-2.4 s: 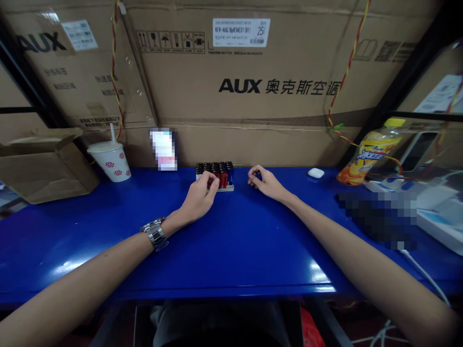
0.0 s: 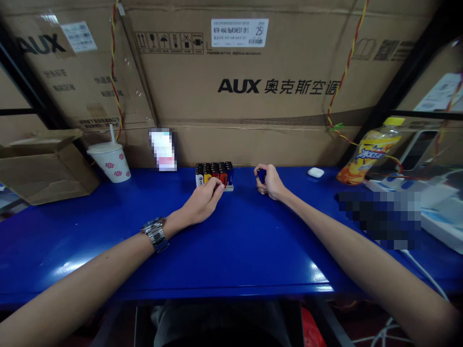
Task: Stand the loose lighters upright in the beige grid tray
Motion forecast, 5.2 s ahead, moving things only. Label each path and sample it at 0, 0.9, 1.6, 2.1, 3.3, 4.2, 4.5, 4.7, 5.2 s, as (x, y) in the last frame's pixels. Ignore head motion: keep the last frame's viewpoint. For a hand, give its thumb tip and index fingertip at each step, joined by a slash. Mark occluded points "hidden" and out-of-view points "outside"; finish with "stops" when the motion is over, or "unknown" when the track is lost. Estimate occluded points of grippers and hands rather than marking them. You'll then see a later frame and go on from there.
blue lighter: (260, 175) (260, 176) (213, 178) (206, 180) (204, 184) (217, 180) (227, 179) (236, 178) (234, 179)
left hand: (223, 186)/(223, 190) (223, 186)/(224, 190) (218, 176)/(216, 179) (212, 166)/(208, 179) (206, 173)/(205, 192) (222, 182)/(216, 180) (218, 180)/(219, 179) (210, 176)/(213, 177) (211, 179)/(215, 179)
right hand: (262, 166)/(257, 173) (259, 165)/(257, 174) (234, 166)/(210, 171) (243, 163)/(229, 180) (234, 172)/(226, 189) (224, 178)/(232, 181) (234, 172)/(238, 172) (241, 170)/(245, 171) (238, 176)/(236, 168)

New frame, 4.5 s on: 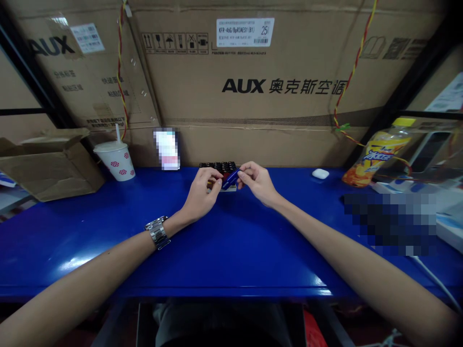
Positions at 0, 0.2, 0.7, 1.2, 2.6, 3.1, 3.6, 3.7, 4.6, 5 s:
beige grid tray: (227, 190) (227, 190) (227, 190) (227, 190) (246, 173) (247, 170) (248, 167) (247, 167) (252, 164) (255, 163)
left hand: (221, 180)/(223, 179) (213, 176)/(216, 177) (215, 179)/(218, 179) (231, 175)/(241, 161) unknown
right hand: (238, 172)/(242, 172) (245, 170)/(249, 171) (242, 176)/(240, 168) (246, 178)/(243, 170) (237, 169)/(230, 168) (244, 168)/(236, 167) (245, 168)/(238, 163) (245, 169)/(237, 163) (250, 167)/(241, 162) (254, 166)/(244, 162)

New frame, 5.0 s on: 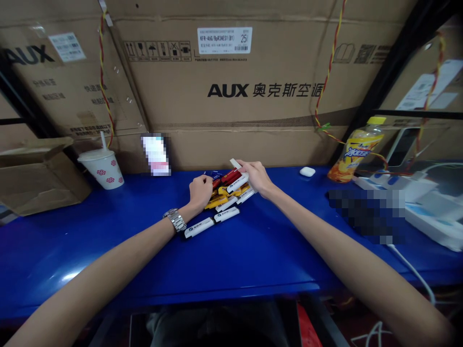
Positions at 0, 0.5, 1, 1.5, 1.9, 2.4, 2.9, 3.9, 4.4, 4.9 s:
beige grid tray: (237, 166) (238, 166) (240, 163) (243, 159) (247, 156) (246, 170) (240, 173) (249, 165) (228, 186) (217, 188)
white lighter: (199, 227) (199, 227) (199, 227) (199, 227) (199, 227) (193, 233) (169, 242) stops
white lighter: (226, 203) (226, 203) (226, 203) (226, 203) (226, 203) (225, 213) (193, 214) hidden (188, 224) (188, 224)
yellow lighter: hidden hidden hidden hidden hidden hidden (199, 199) (182, 211) stops
left hand: (209, 178)/(216, 182) (209, 179)/(216, 183) (210, 179)/(216, 183) (210, 178)/(217, 183) (210, 176)/(216, 180) (230, 208)/(232, 190) (201, 207)/(207, 194) (263, 194)/(254, 192) (202, 187)/(202, 184) (197, 182)/(198, 184)
right hand: (241, 168)/(232, 165) (242, 167)/(233, 164) (244, 167)/(235, 161) (248, 165)/(238, 159) (250, 161)/(241, 151) (255, 150)/(235, 157) (242, 161)/(234, 164) (257, 151)/(255, 156) (233, 174)/(236, 182) (224, 177)/(223, 175)

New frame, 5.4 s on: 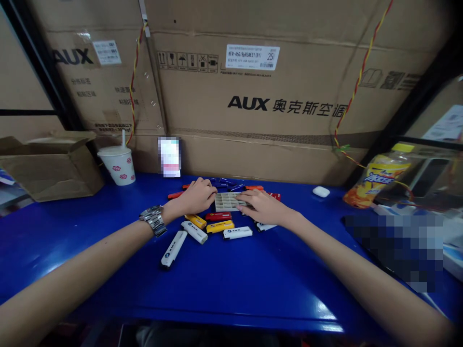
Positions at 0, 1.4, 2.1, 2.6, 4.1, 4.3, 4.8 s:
orange lighter: hidden (245, 177) (249, 181) (249, 183) (261, 185) stops
orange lighter: hidden hidden (206, 195) (206, 196) (205, 185) stops
left hand: (216, 193)/(215, 195) (206, 192)/(207, 192) (207, 195)/(203, 189) (207, 199)/(202, 194) (208, 168)/(206, 193) (210, 171)/(201, 195) (205, 174)/(201, 190)
right hand: (238, 206)/(233, 200) (244, 182)/(243, 173) (244, 184)/(246, 181) (244, 185)/(252, 191) (263, 170)/(260, 188) stops

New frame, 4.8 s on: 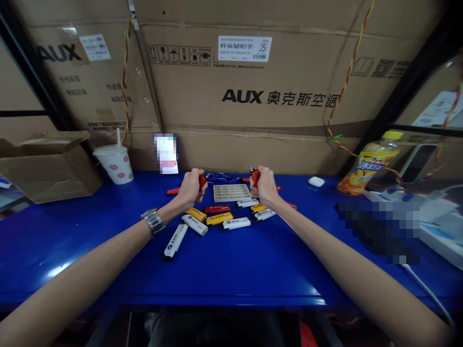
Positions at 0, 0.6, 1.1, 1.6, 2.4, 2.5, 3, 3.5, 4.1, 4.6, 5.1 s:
orange lighter: (255, 177) (255, 177) (250, 179) (241, 180) (222, 180) (217, 179) (216, 183) stops
orange lighter: (202, 180) (206, 179) (215, 178) (216, 180) (213, 183) stops
orange lighter: (174, 192) (174, 192) (174, 192) (174, 192) (174, 192) (174, 192) (174, 192) (179, 185) (198, 181) (205, 182) (195, 177)
orange lighter: hidden hidden hidden hidden (253, 179) (253, 179) (253, 179) (249, 180) (245, 162) (243, 174) (245, 178)
left hand: (202, 169)/(199, 184) (206, 165)/(210, 184) (214, 179)/(214, 174) (216, 181)/(217, 175) (204, 178)/(206, 179) (198, 179)/(200, 182) (177, 182)/(178, 184) (176, 188)/(176, 184) (200, 183)/(202, 178) (207, 178)/(209, 176) (200, 161)/(202, 178)
right hand: (259, 165)/(255, 180) (260, 160)/(252, 181) (250, 164)/(245, 183) (240, 170)/(238, 186) (222, 172)/(223, 172) (219, 173)/(221, 172) (220, 174)/(220, 169) (253, 181)/(247, 175) (241, 165)/(244, 162) (243, 160)/(238, 178) (244, 164)/(246, 184)

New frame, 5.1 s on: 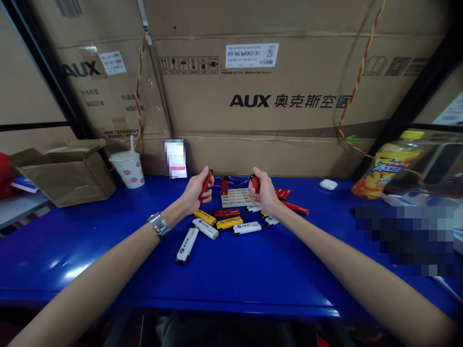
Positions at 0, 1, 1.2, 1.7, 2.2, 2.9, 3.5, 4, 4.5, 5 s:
orange lighter: (206, 181) (205, 180) (208, 181) (220, 193) (223, 189) stops
orange lighter: (255, 182) (255, 183) (256, 182) (252, 184) (243, 180) (229, 190) stops
orange lighter: hidden hidden hidden hidden hidden hidden (199, 185) (196, 177) (195, 179) (202, 175)
left hand: (210, 165)/(212, 182) (218, 181)/(207, 183) (225, 184)/(205, 186) (223, 181)/(221, 186) (221, 183)/(222, 185) (222, 185)/(223, 181) (196, 186)/(194, 185) (193, 169)/(190, 170) (193, 160)/(197, 167) (213, 174)/(197, 166)
right hand: (254, 168)/(257, 188) (257, 172)/(255, 187) (260, 168)/(254, 187) (252, 171)/(247, 187) (239, 179)/(240, 182) (232, 190)/(230, 184) (245, 195)/(242, 195) (242, 199)/(242, 201) (239, 198)/(238, 202) (237, 199)/(236, 201)

